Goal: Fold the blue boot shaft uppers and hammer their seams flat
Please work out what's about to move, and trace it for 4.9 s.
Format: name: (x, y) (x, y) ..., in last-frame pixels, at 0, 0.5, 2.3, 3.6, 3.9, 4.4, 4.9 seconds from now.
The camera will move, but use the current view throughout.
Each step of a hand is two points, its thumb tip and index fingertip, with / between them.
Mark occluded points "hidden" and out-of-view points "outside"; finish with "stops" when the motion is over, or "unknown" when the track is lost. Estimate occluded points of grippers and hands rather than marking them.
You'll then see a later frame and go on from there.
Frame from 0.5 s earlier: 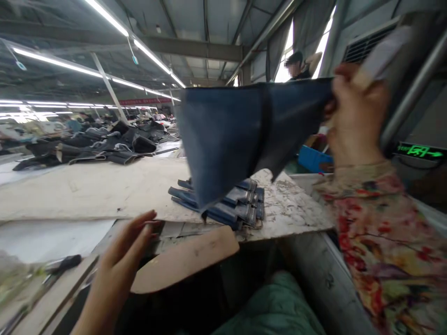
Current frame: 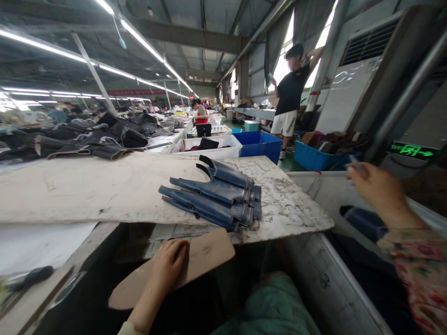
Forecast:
blue boot shaft upper: (203, 208) (202, 206) (78, 242) (153, 260) (178, 286) (190, 296) (181, 312)
small gray folding tool: (357, 166) (229, 203) (144, 138) (173, 185) (211, 207) (221, 219) (232, 251)
left hand: (185, 247)/(188, 245) (184, 248)/(187, 247) outside (120, 317)/(120, 291) (115, 304)/(118, 280) (129, 293)/(136, 283) (105, 319)/(100, 305)
right hand: (350, 172)/(345, 175) (227, 191)/(226, 192) (138, 157)/(149, 159) (178, 193)/(188, 193) (219, 211)/(222, 214) (225, 226)/(224, 228) (234, 253)/(230, 252)

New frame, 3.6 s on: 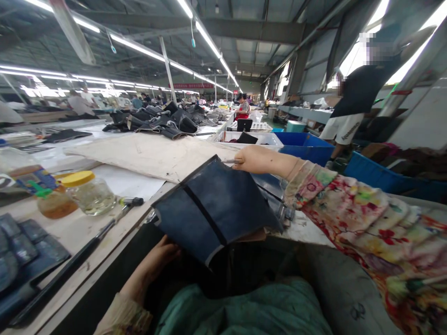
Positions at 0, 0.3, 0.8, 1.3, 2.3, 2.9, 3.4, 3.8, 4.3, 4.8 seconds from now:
blue boot shaft upper: (212, 210) (224, 235) (228, 249) (224, 254) (225, 245) (218, 239) (219, 238) (220, 238) (222, 235) (218, 237)
small gray folding tool: (231, 162) (251, 190) (257, 204) (264, 233) (257, 224) (265, 239) (265, 240) (266, 242) (263, 217) (250, 220)
left hand: (178, 244)/(177, 230) (177, 234)/(177, 222) (184, 232)/(185, 230) (172, 240)/(168, 232) (182, 224)/(186, 221) (246, 225)/(252, 215) (246, 230)/(252, 220) (251, 229)/(256, 219) (260, 226)/(261, 221) (241, 229)/(246, 222)
right hand: (234, 169)/(240, 171) (258, 196)/(261, 199) (259, 211)/(257, 213) (266, 234)/(261, 234) (263, 228)/(260, 230) (266, 241)/(260, 231) (268, 244)/(260, 234) (271, 248)/(260, 235) (268, 219)/(263, 212) (254, 225)/(248, 222)

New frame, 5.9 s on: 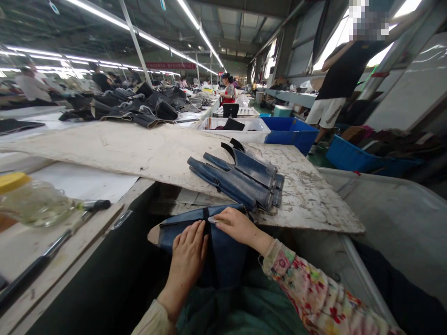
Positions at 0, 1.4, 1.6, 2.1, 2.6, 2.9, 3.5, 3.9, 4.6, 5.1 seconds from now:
black-handled hammer: (47, 254) (47, 254) (47, 254) (47, 254) (47, 254) (47, 254) (44, 262) (139, 247) (170, 241) (194, 240)
blue boot shaft upper: (209, 244) (209, 247) (208, 250) (204, 251) (201, 252) (205, 254) (207, 250) (210, 247) (209, 242) (211, 246)
small gray folding tool: (212, 220) (225, 217) (207, 218) (188, 224) (160, 230) (167, 227) (213, 228) (224, 230) (225, 228) (228, 231)
left hand: (205, 237)/(205, 223) (197, 234)/(201, 224) (196, 235)/(200, 225) (180, 239)/(185, 227) (157, 244)/(160, 233) (163, 242)/(164, 228) (33, 282)/(24, 280) (127, 273)/(133, 275) (165, 271)/(168, 272) (181, 264)/(179, 269)
right hand: (217, 225)/(212, 219) (230, 222)/(222, 219) (213, 222)/(205, 219) (189, 228)/(185, 228) (164, 233)/(161, 236) (172, 232)/(168, 234) (219, 234)/(210, 229) (232, 237)/(222, 230) stops

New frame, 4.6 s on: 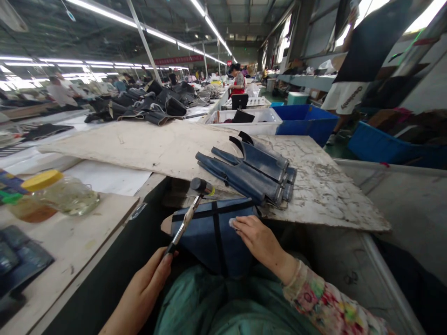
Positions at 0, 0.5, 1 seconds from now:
black-handled hammer: (180, 233) (201, 233) hidden
left hand: (176, 260)/(179, 261) (189, 254)/(189, 259) unknown

